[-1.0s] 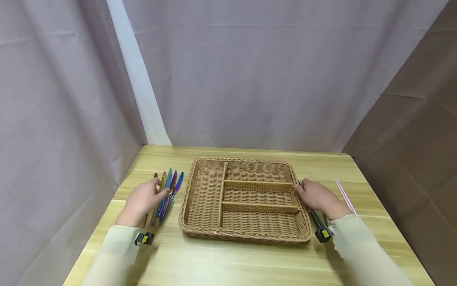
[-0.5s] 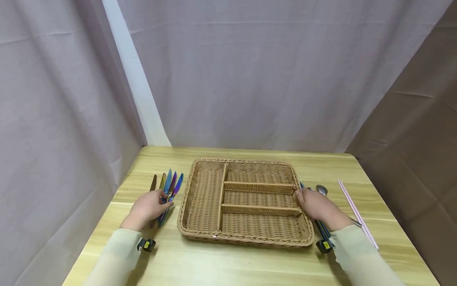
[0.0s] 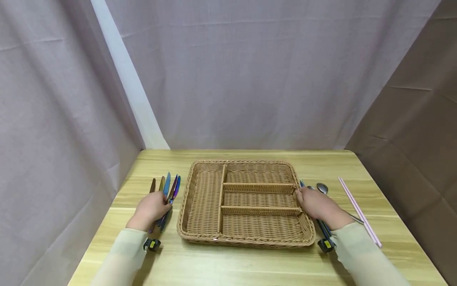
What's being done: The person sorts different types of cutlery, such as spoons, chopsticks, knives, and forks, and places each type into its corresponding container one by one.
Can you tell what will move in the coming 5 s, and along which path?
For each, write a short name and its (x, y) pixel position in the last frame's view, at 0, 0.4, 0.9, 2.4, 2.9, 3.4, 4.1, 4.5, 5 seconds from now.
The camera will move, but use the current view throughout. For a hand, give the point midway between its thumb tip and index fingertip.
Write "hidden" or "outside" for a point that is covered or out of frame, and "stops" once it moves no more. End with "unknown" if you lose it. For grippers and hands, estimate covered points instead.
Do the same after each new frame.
purple table knife: (169, 201) (168, 202) (168, 200) (171, 191) (178, 186) (185, 186) (191, 188) (194, 191) (198, 190)
left hand: (176, 205) (174, 204) (176, 206) (181, 191) (187, 184) (195, 184) (203, 188) (206, 190) (207, 192)

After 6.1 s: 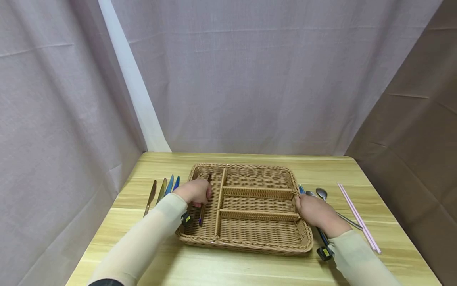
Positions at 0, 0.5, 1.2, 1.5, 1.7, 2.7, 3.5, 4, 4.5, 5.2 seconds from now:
left hand: (215, 200) (216, 201) (219, 201) (219, 202) (219, 202) (200, 174) (181, 198) (180, 205) stops

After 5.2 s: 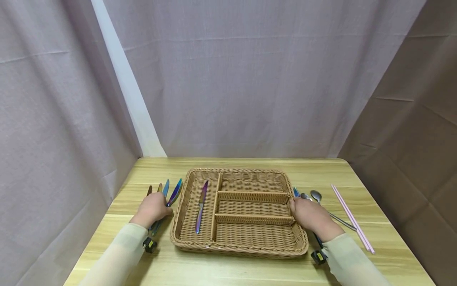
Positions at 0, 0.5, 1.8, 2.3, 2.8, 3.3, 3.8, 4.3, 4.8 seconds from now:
rainbow iridescent table knife: (168, 207) (167, 205) (173, 189) (184, 190) (193, 194) (201, 200) (205, 205) stops
left hand: (175, 211) (176, 208) (184, 189) (196, 187) (203, 194) (207, 202) (212, 207) stops

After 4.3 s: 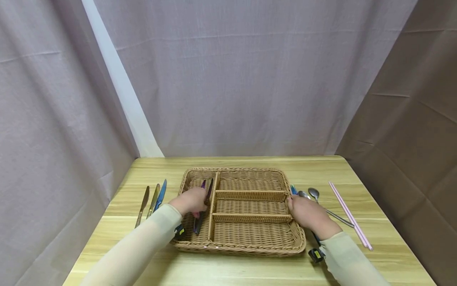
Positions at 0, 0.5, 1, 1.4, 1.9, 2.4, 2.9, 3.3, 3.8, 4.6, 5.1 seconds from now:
left hand: (213, 208) (213, 207) (211, 202) (209, 195) (190, 186) (174, 194) (168, 209) stops

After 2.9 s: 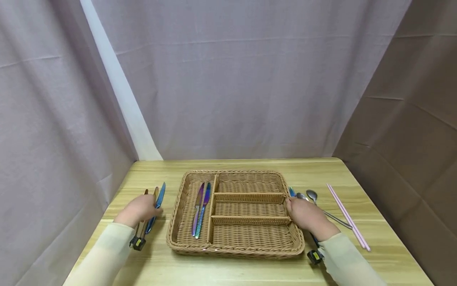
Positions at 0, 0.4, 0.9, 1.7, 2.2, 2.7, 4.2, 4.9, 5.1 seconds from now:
blue table knife: (156, 208) (156, 208) (156, 208) (159, 208) (160, 208) (160, 209) (174, 197) (185, 199) (188, 202)
left hand: (167, 212) (167, 213) (166, 211) (167, 210) (168, 212) (170, 211) (183, 200) (193, 201) (197, 203)

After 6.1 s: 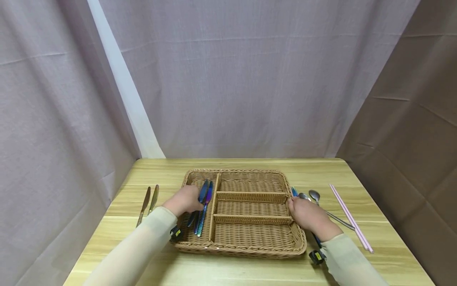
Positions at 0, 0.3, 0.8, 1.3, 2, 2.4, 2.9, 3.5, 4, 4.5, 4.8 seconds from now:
left hand: (207, 206) (208, 207) (209, 207) (209, 207) (208, 202) (205, 197) (193, 193) (181, 193) (168, 203) (159, 213) (158, 217)

